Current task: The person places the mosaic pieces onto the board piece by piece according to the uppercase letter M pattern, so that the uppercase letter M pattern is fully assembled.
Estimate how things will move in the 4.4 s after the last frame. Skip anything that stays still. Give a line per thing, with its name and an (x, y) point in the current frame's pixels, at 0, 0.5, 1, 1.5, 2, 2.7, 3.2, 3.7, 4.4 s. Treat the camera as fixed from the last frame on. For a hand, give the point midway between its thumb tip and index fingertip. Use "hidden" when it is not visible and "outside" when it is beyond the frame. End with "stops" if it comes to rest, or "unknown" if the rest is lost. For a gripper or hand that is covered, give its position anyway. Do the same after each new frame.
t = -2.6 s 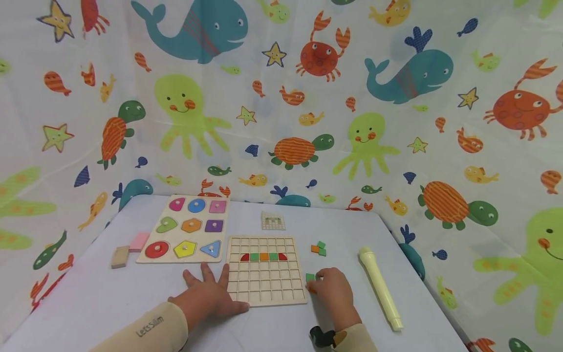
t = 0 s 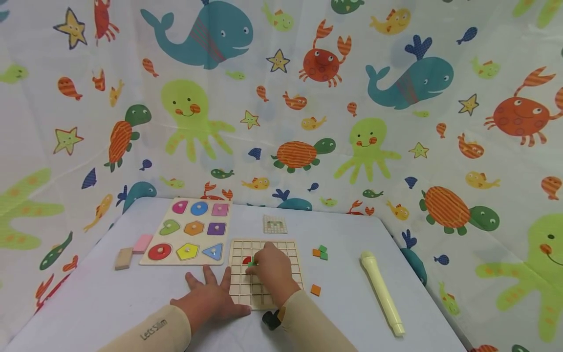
orange square mosaic tile: (316, 289) (316, 289) (316, 289) (316, 289) (316, 289) (316, 289) (313, 288) (310, 284) (278, 280)
right hand: (245, 273) (240, 273) (241, 274) (241, 277) (284, 277) (311, 292) (307, 292) (305, 289) (271, 287)

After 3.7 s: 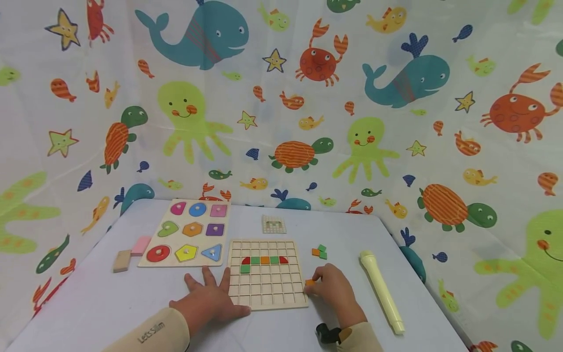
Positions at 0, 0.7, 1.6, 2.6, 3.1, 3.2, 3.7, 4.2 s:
orange square mosaic tile: (310, 284) (277, 281) (243, 277) stops
right hand: (304, 289) (270, 287) (237, 285) (239, 293) (238, 296) (238, 294) (296, 259) (318, 256)

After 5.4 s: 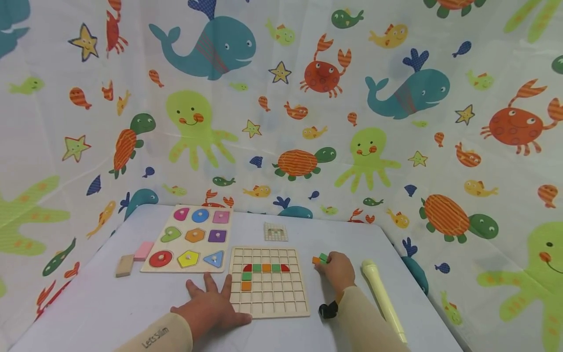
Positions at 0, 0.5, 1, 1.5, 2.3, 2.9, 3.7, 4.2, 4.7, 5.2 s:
green square mosaic tile: (322, 261) (310, 257) (273, 270) (270, 272) (265, 275) stops
right hand: (317, 268) (302, 265) (265, 283) (259, 282) (260, 280) (261, 285) (302, 263) (319, 259) (318, 261) (321, 265)

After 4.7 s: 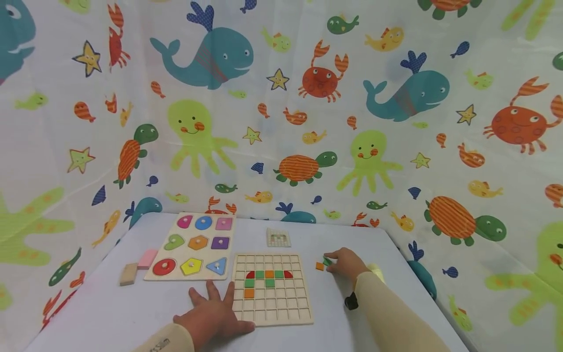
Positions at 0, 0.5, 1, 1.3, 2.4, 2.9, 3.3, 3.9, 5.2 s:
green square mosaic tile: (327, 262) (329, 264) (320, 261) (308, 264) (288, 280) stops
right hand: (322, 266) (325, 270) (315, 267) (300, 271) (280, 288) (281, 288) (282, 289) (304, 261) (313, 272)

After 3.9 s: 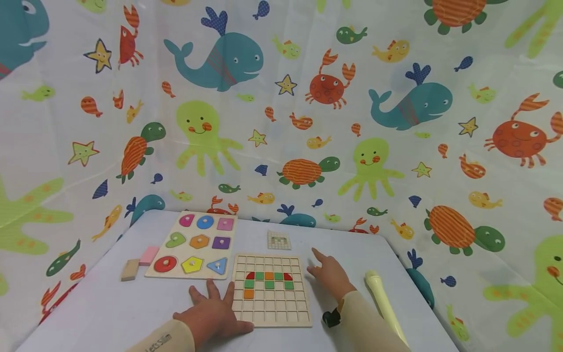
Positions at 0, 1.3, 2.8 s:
orange square mosaic tile: hidden (316, 269) (294, 288)
right hand: (304, 263) (313, 275) (293, 292)

